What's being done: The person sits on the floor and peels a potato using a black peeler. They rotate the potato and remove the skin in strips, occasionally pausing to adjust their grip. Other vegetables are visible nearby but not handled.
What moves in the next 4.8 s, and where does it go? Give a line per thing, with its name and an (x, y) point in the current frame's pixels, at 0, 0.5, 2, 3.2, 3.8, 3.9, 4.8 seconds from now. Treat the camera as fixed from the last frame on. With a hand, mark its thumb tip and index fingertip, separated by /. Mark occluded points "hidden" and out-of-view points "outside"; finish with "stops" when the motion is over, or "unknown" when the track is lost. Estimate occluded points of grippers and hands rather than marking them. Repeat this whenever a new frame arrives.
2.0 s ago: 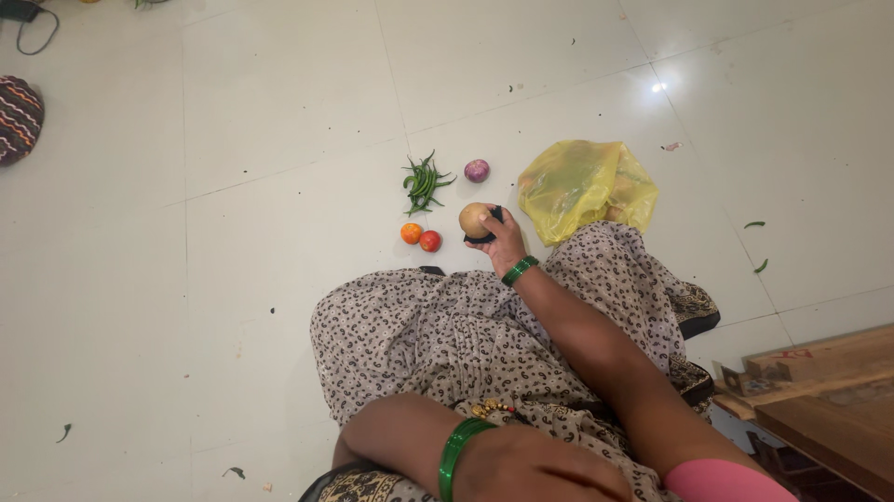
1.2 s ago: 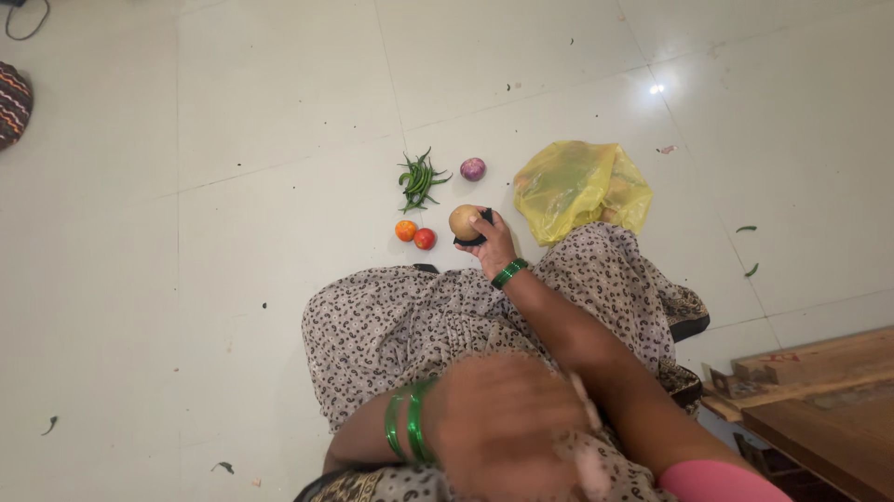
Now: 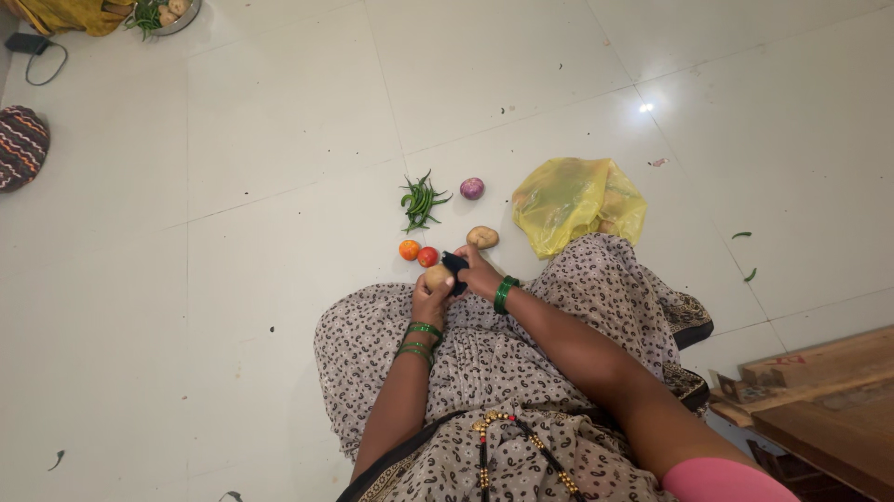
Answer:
black cloth: (455, 269) (459, 259) (479, 246) (476, 254) (462, 255) (465, 257) (432, 261)
right hand: (458, 273)/(456, 254) (461, 260)/(458, 245) (488, 223)/(470, 235) (482, 248)/(478, 238) (472, 263)/(472, 236) (473, 257)/(472, 237) (445, 287)/(429, 267)

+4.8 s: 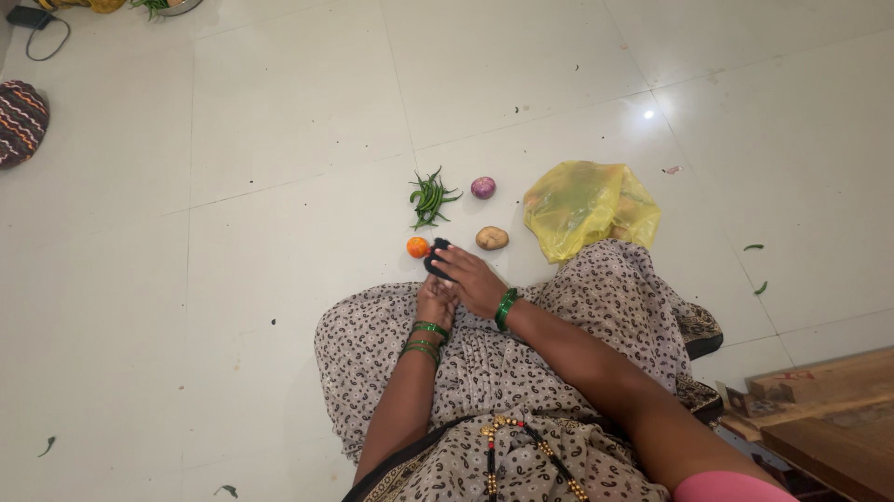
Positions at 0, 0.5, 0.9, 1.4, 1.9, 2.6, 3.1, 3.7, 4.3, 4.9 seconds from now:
round brown potato: hidden hidden hidden (460, 282) (458, 279) (460, 280) (460, 277) (498, 283) (479, 275) (474, 260)
black cloth: (437, 257) (441, 265) (443, 265) (447, 257) (471, 254) (464, 272) (446, 265) (463, 265) (468, 262) (462, 250)
left hand: (454, 287)/(448, 263) (460, 292)/(457, 267) (460, 294)/(451, 266) (466, 292)/(460, 270) (460, 288)/(456, 266) (462, 288)/(459, 269) (468, 290)/(452, 264) (467, 281)/(459, 256) (464, 275)/(462, 255) (462, 271)/(454, 247)
right hand: (449, 283)/(434, 263) (451, 277)/(443, 262) (446, 284)/(437, 266) (464, 254)/(457, 255) (478, 253)/(483, 239) (469, 258)/(470, 243) (467, 277)/(470, 272) (485, 282)/(493, 270) (466, 285)/(481, 253) (470, 282)/(477, 248)

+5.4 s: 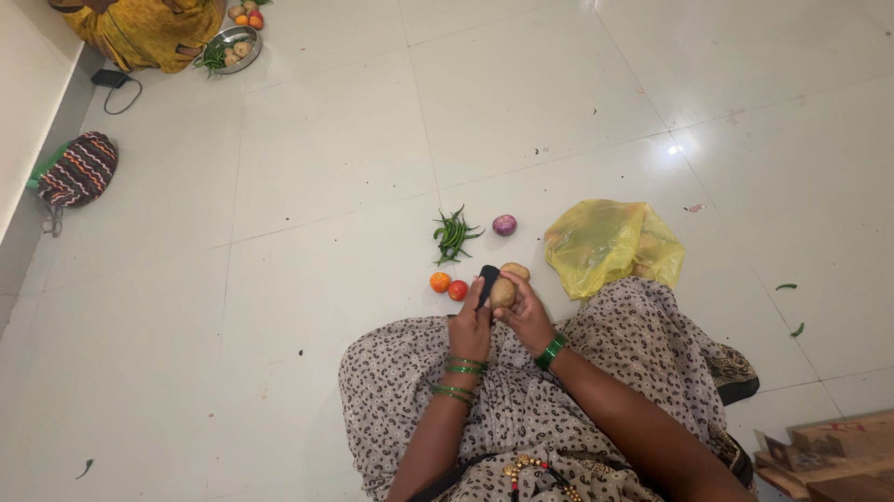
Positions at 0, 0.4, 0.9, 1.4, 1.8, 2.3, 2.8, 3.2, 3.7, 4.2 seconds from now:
round brown potato: (500, 291) hidden hidden hidden hidden hidden (500, 295) (491, 301) (489, 303) (487, 318)
black cloth: (486, 284) (490, 287) (495, 279) (495, 276) (495, 275) (510, 274) (485, 315) (478, 315) (469, 310) (479, 301)
left hand: (485, 303)/(479, 278) (505, 310)/(507, 283) (513, 288)/(512, 270) (509, 270)/(508, 265) (534, 296)/(523, 269) (520, 278)/(503, 260) (481, 305)/(485, 291) (464, 307)/(477, 296) (459, 303)/(472, 298) (463, 301)/(482, 301)
right hand: (495, 310)/(502, 271) (498, 309)/(498, 272) (503, 293)/(501, 283) (496, 310)/(507, 283) (514, 289)/(513, 270) (503, 315)/(512, 273) (498, 315)/(507, 280) (493, 323)/(493, 284) (486, 322)/(494, 285) (486, 340)/(490, 300)

